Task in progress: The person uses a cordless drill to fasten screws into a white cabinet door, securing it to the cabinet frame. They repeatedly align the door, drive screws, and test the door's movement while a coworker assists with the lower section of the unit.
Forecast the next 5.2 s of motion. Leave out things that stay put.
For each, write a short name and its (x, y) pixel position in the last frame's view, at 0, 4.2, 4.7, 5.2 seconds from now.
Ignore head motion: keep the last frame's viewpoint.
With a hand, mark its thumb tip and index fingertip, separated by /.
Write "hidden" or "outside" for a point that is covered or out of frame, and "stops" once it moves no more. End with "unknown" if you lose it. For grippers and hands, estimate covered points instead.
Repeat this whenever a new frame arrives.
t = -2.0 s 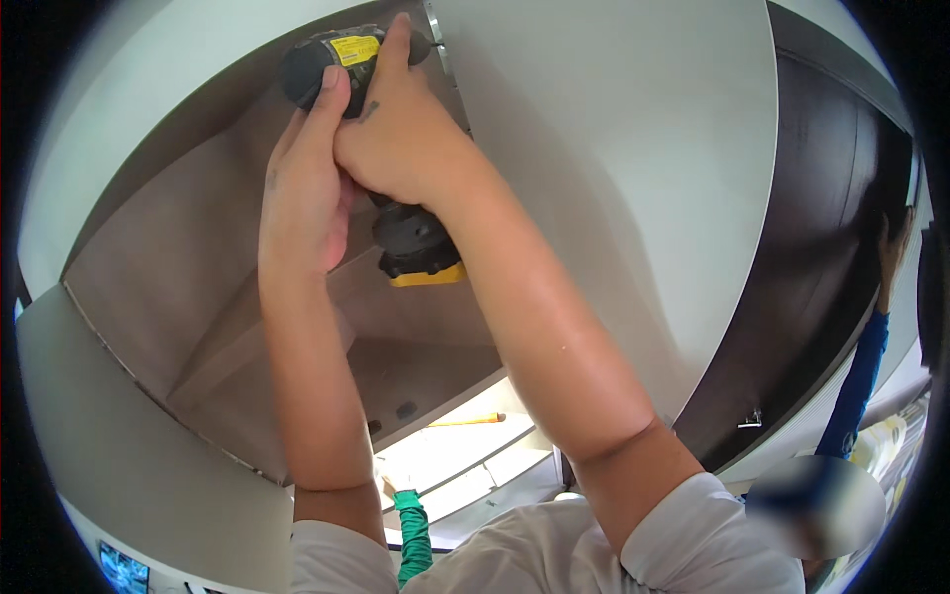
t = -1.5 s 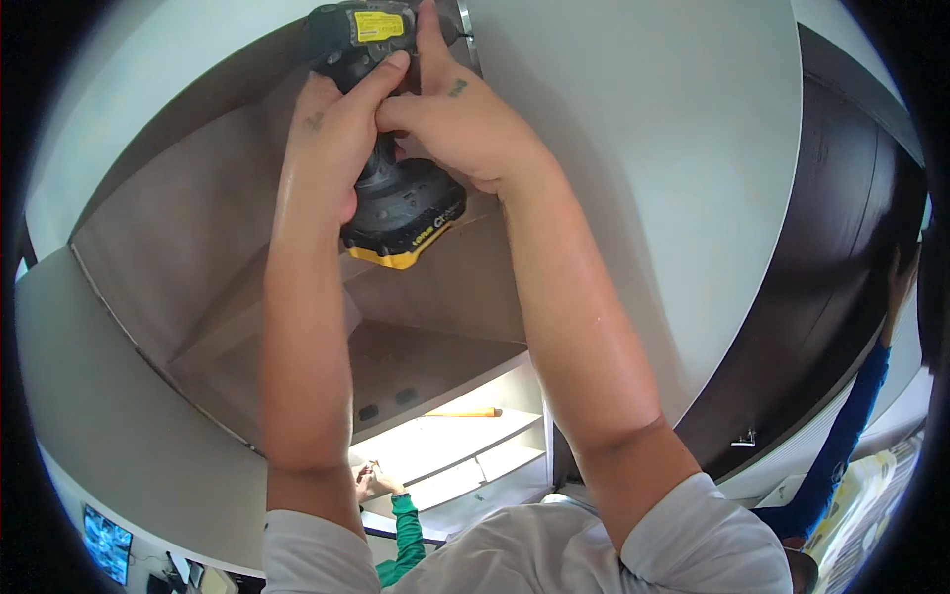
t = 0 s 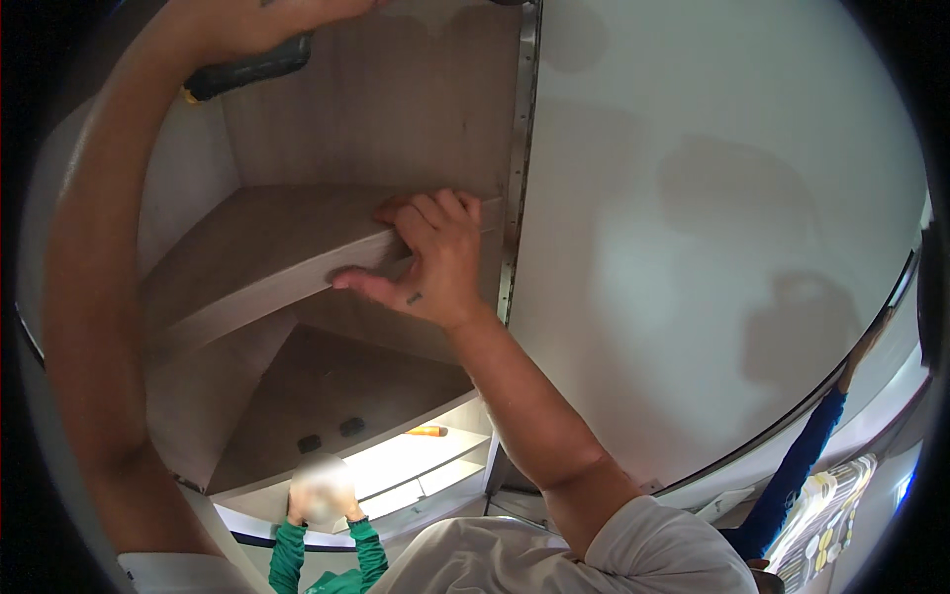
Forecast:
black and yellow cordless drill: (249, 62) outside hidden hidden
right hand: (346, 284)/(388, 225) (360, 396)/(384, 352) (411, 441)/(423, 437) (456, 389)/(456, 393)

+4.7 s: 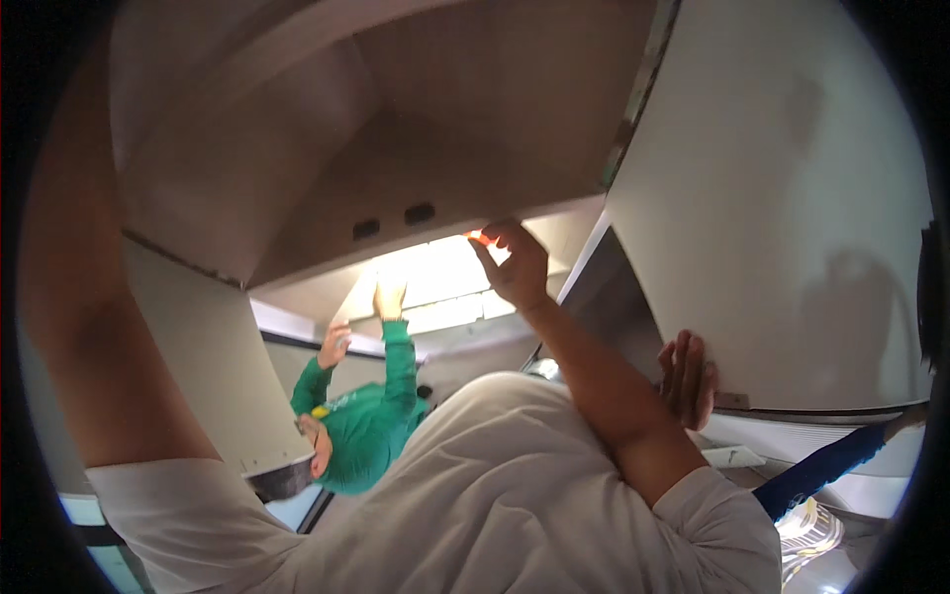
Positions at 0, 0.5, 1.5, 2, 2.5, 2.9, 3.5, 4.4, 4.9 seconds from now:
right hand: (473, 239)/(488, 237) (541, 194)/(540, 202) (529, 192)/(539, 184) stops

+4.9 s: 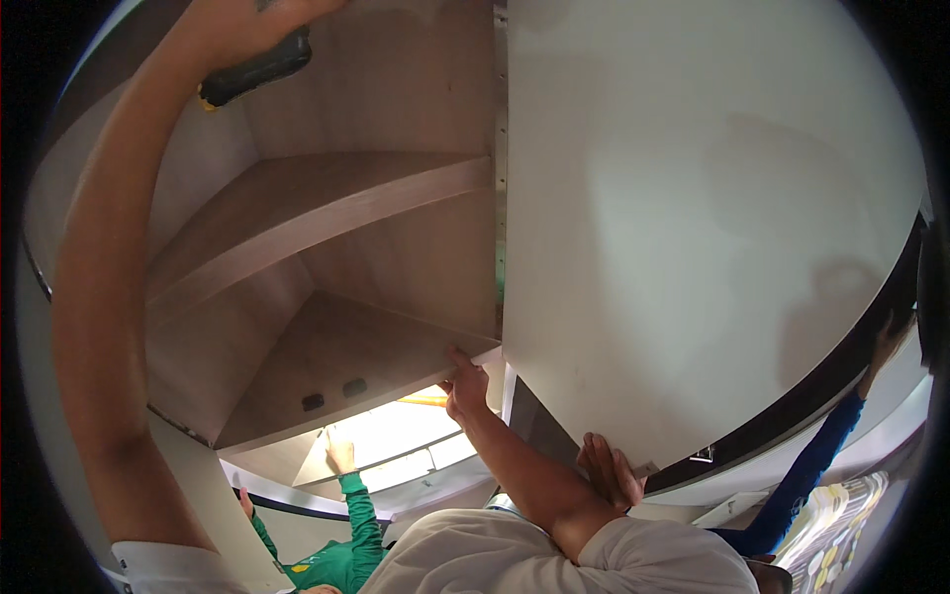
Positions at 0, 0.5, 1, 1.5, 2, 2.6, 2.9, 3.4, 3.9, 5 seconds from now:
black and yellow cordless drill: (260, 67) (265, 69) (259, 78) (202, 410) (396, 520) (398, 541) (401, 539) (399, 540) (397, 541) (398, 531)
left hand: outside outside outside (285, 416)/(267, 390) (413, 539)/(381, 502) (414, 555)/(383, 523) (415, 554)/(384, 523) (413, 557)/(383, 528) (412, 553)/(382, 527) (410, 547)/(385, 517)
right hand: (449, 350)/(456, 343) (451, 350)/(457, 343) (463, 343)/(464, 339) (462, 335)/(460, 334) (428, 392)/(440, 407) (320, 352)/(312, 348) (315, 339)/(312, 334) (297, 320)/(295, 312) (349, 464)/(345, 464) (341, 310)/(334, 301)

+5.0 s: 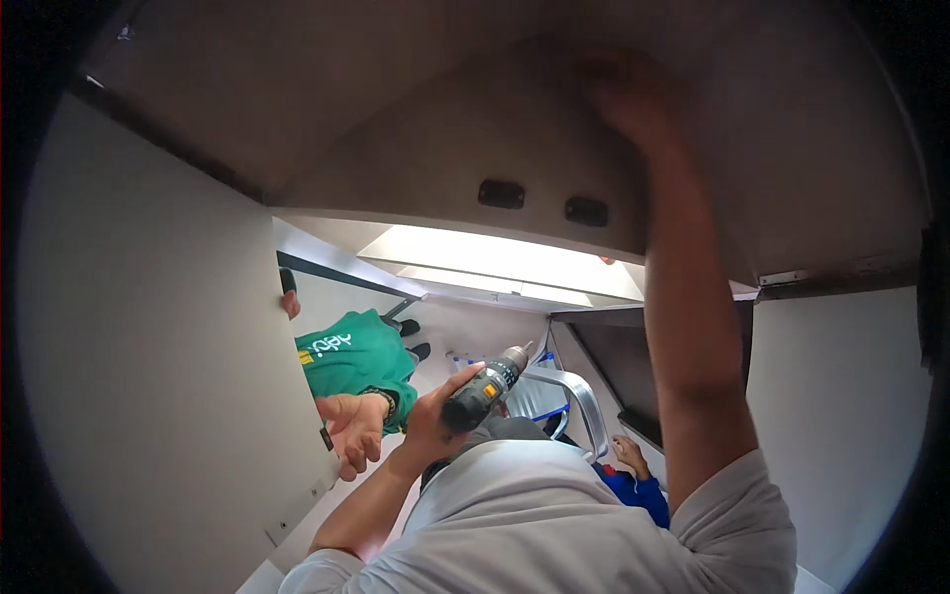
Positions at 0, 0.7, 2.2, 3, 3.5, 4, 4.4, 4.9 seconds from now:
black and yellow cordless drill: (482, 392) (475, 388) (473, 400) (463, 404) (468, 406) (474, 410) (464, 388) (484, 418)
small metal screw: hidden (577, 82) (568, 115) hidden hidden hidden hidden hidden
left hand: (484, 417)/(477, 368) (479, 412)/(469, 366) (474, 428)/(463, 381) (470, 429)/(454, 382) (474, 431)/(459, 381) (482, 438)/(464, 383) (484, 420)/(448, 360) (488, 436)/(484, 394)
right hand: (588, 78)/(580, 59) (586, 80)/(577, 75) (565, 51)/(564, 43) (514, 112)/(500, 110) (536, 139)/(523, 137) (596, 138)/(581, 125) (460, 331)/(443, 315) (369, 371)/(369, 368)

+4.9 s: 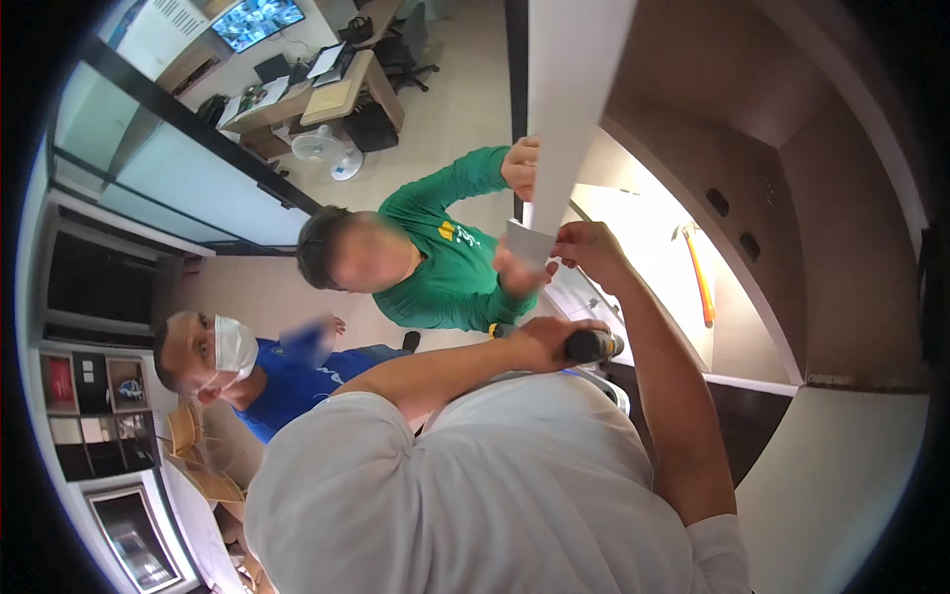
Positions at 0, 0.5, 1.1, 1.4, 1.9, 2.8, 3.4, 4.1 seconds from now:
black and yellow cordless drill: (591, 346) (589, 328) (593, 329) (626, 321) (705, 307) (750, 343) (760, 344) (790, 360)
small metal screw: hidden hidden (653, 301) (673, 305) (774, 336) (822, 372) (822, 371) (835, 374)
left hand: (580, 362)/(606, 329) (581, 346)/(603, 311) (580, 350)/(605, 309) (611, 350)/(635, 300) (694, 345)/(706, 314) (742, 377)/(760, 314) (749, 375)/(770, 315) (776, 383)/(808, 334)
right hand: (554, 248)/(552, 247) (594, 246)/(584, 242) (661, 312)/(659, 303) (696, 305)/(697, 299) (796, 349)/(793, 332) (842, 387)/(840, 376) (839, 384)/(837, 374) (843, 382)/(847, 372)

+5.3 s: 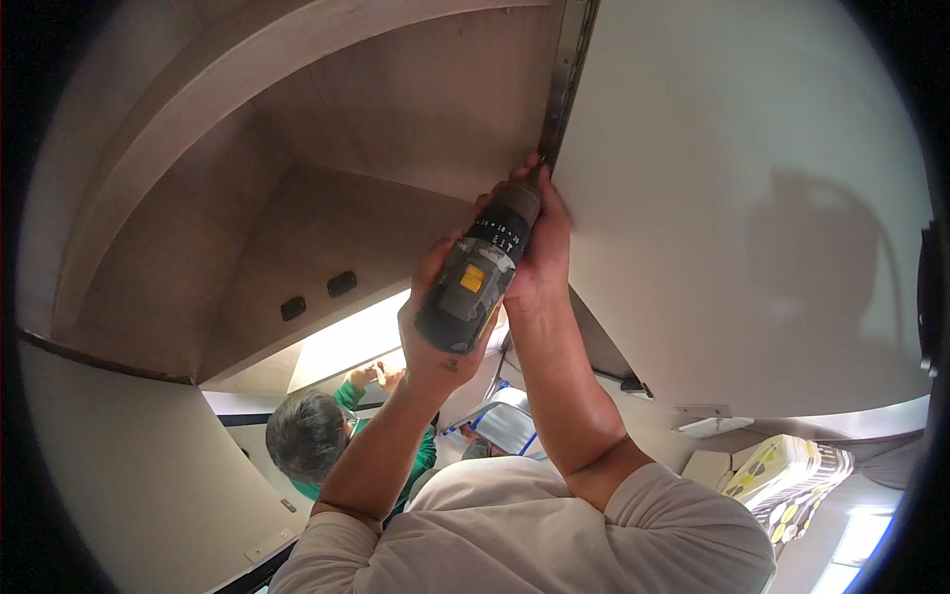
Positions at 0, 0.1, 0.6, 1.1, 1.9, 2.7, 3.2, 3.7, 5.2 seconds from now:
black and yellow cordless drill: (475, 272) (476, 271) (475, 268) (475, 265) (471, 259) (495, 256) (492, 258) (493, 259) (506, 262)
left hand: (498, 297)/(449, 236) (499, 296)/(449, 237) (498, 291)/(449, 233) (499, 290)/(450, 231) (495, 289)/(451, 227) (517, 288)/(466, 223) (514, 288)/(459, 222) (515, 291)/(463, 227) (522, 292)/(476, 230)
right hand: (546, 167)/(534, 161) (545, 168)/(532, 161) (547, 168)/(531, 157) (545, 166)/(529, 158) (553, 208)/(521, 188) (508, 233)/(496, 237) (510, 240)/(489, 233) (513, 242)/(495, 235) (518, 241)/(497, 238)

